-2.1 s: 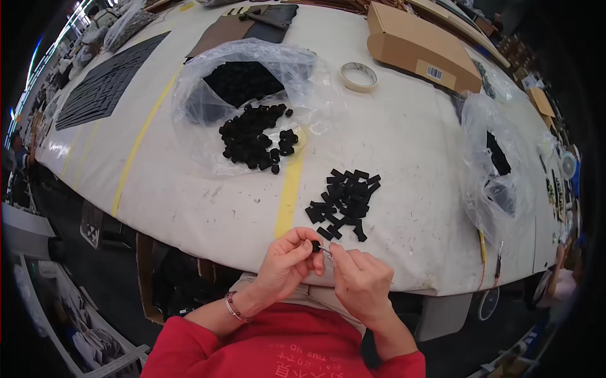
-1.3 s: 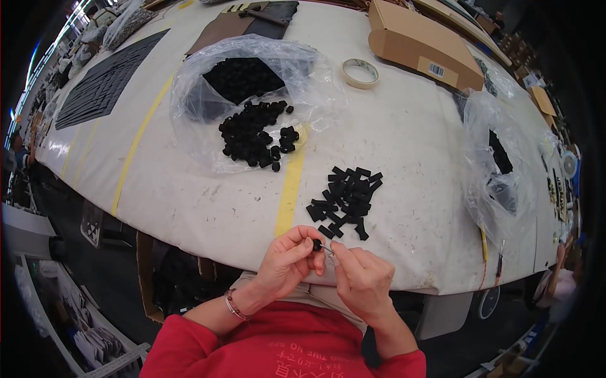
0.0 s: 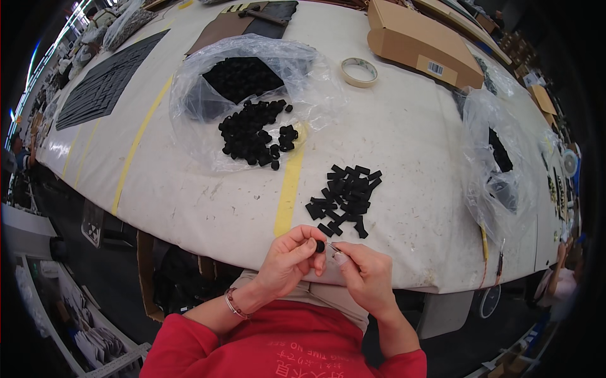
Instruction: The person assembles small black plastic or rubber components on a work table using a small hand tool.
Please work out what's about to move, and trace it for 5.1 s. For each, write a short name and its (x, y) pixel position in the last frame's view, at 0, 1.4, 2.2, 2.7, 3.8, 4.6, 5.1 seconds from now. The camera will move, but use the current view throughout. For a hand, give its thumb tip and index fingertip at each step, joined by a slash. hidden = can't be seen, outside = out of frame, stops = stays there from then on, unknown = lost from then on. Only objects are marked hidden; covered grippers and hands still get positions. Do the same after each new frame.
metal tweezers: (336, 249) (332, 262) hidden hidden (312, 263) (318, 252) (333, 265)
small black loop: (320, 247) (330, 261) (339, 272) (340, 283) (296, 239) (306, 240) (312, 249)
left hand: (311, 241)/(323, 239) (319, 260)/(330, 252) (338, 281)/(337, 267) (336, 287)/(337, 279) (286, 241)/(300, 243) (296, 247)/(305, 242) (306, 255)/(306, 253)
right hand: (342, 260)/(336, 247) (332, 263)/(332, 263) (343, 274)/(340, 269) (340, 287)/(331, 280) (320, 273)/(319, 262) (329, 263)/(327, 246) (316, 261)/(319, 252)

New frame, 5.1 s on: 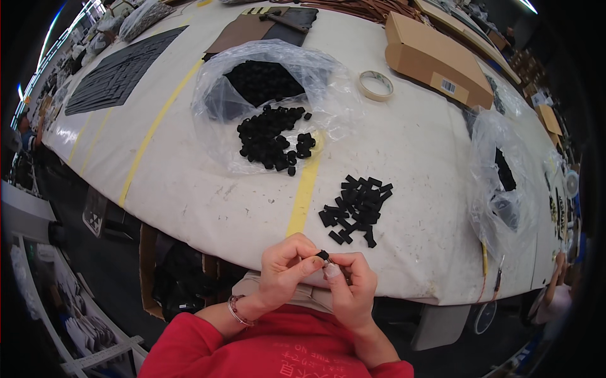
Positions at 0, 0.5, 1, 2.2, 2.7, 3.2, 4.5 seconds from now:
metal tweezers: (343, 271) (352, 280) (363, 279) (412, 255) (438, 256) (371, 282) (361, 287)
small black loop: (323, 255) (340, 271) (339, 271) (339, 256) (343, 262) (348, 268) (341, 268)
left hand: (318, 261)/(318, 259) (322, 273)/(335, 264) (327, 277)/(334, 263) (321, 259)/(323, 248) (327, 258)/(340, 250) (335, 269)/(345, 261) (331, 272)/(347, 250)
right hand: (326, 267)/(329, 259) (337, 278)/(340, 260) (343, 280)/(340, 268) (407, 242)/(403, 227) (441, 240)/(436, 235) (352, 280)/(356, 270) (347, 274)/(354, 261)

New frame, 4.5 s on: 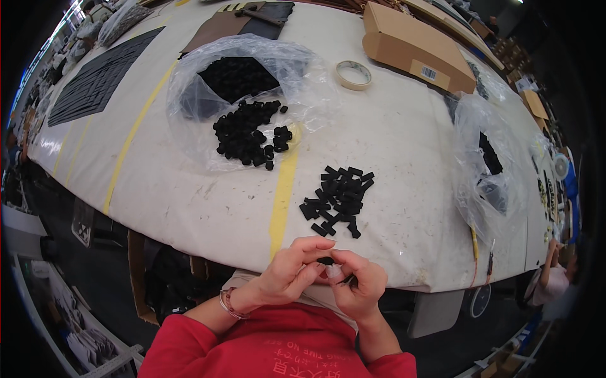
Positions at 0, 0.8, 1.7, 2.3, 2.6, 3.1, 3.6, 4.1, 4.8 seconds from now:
metal tweezers: (347, 279) (352, 271) (368, 229) (360, 227) (360, 223) (361, 211) (360, 217) (345, 246) (346, 240)
small black loop: (325, 261) (314, 267) hidden hidden hidden hidden hidden hidden hidden
small black loop: hidden hidden hidden (339, 224) (329, 222) (333, 216) (343, 213) (338, 230) (333, 259)
left hand: (316, 265)/(330, 243) (310, 272)/(314, 259) (249, 122)/(249, 105) (333, 230)/(337, 216) (321, 219)/(327, 212) (329, 200)/(332, 206) (338, 218)/(333, 216) (336, 228)/(331, 230) (328, 259)/(326, 260)
right hand: (332, 266)/(338, 253) (339, 275)/(347, 258) (361, 234)/(367, 227) (347, 221)/(348, 218) (338, 224)/(341, 207) (340, 217)/(334, 213) (346, 217)/(347, 216) (339, 235)/(344, 226) (340, 259)/(340, 252)

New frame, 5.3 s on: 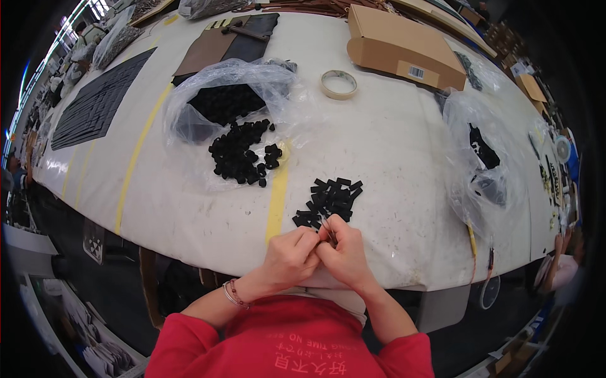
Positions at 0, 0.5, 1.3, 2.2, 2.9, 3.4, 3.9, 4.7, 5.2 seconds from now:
metal tweezers: (330, 233) (327, 241) (319, 247) (318, 232) (320, 247) (320, 251) (320, 248) (339, 240) (338, 236)
small black loop: (315, 251) (306, 237) (306, 239) hidden (307, 245) (308, 249) (298, 244) hidden hidden
small black loop: (350, 236) (350, 236) (350, 236) (350, 236) (350, 236) (350, 236) (350, 236) (324, 251) (324, 241)
left hand: (315, 241)/(313, 242) (300, 236)/(309, 233) (300, 237)/(309, 235) (312, 258)/(319, 254) (296, 239)/(306, 247) (299, 247)/(308, 251) (285, 238)/(298, 237) (317, 241)/(321, 242) (316, 241)/(316, 242)
right hand: (322, 241)/(324, 239) (330, 249)/(323, 253) (324, 251)/(318, 246) (322, 240)/(319, 234) (321, 252)/(320, 242) (325, 259)/(321, 244) (326, 255)/(325, 240) (330, 250)/(327, 247) (331, 244)/(330, 240)

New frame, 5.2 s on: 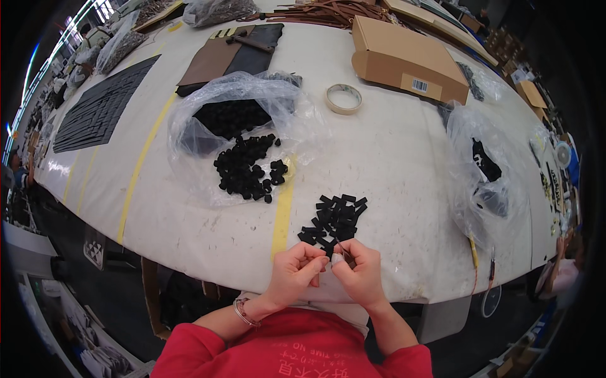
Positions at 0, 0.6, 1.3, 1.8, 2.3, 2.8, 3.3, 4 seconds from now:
metal tweezers: (343, 252) (320, 274) (340, 263) (337, 255) (326, 266) (325, 272) (323, 259) (324, 260)
small black loop: (329, 257) (324, 261) (325, 273) (321, 256) (315, 259) (313, 269) (314, 256) (313, 257)
left hand: (321, 257)/(321, 258) (319, 256)/(319, 260) (318, 274)/(319, 271) (314, 257)/(315, 253) (309, 259)/(316, 255) (309, 268)/(317, 264) (306, 260)/(312, 255) (302, 253)/(310, 262)
right hand: (335, 260)/(335, 256) (330, 268)/(330, 259) (331, 275)/(330, 268) (332, 259)/(330, 252) (333, 268)/(322, 264) (334, 277)/(323, 271) (329, 262)/(325, 258) (324, 267)/(324, 255)

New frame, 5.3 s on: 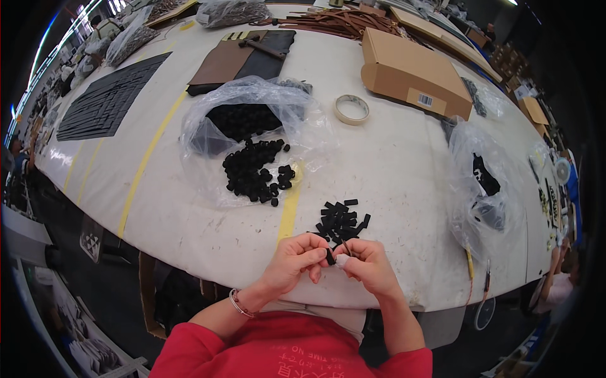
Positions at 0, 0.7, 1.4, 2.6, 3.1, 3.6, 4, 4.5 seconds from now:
metal tweezers: (347, 251) (350, 255) (341, 251) hidden hidden (305, 261) (306, 273) (307, 279)
small black loop: (329, 257) (327, 257) (330, 254) hidden hidden (289, 258) (293, 269) (297, 276)
left hand: (321, 249)/(327, 249) (322, 249)/(326, 249) (325, 257)/(321, 257) (329, 280)/(323, 279) (309, 263)/(313, 252) (286, 259)/(292, 255) (289, 267)/(297, 266) (292, 272)/(303, 272)
right hand: (338, 261)/(335, 254) (335, 260)/(332, 256) (333, 257)/(336, 251) (339, 276)/(347, 269) (315, 269)/(324, 253) (307, 265)/(301, 264) (310, 276)/(305, 275) (312, 280)/(309, 285)

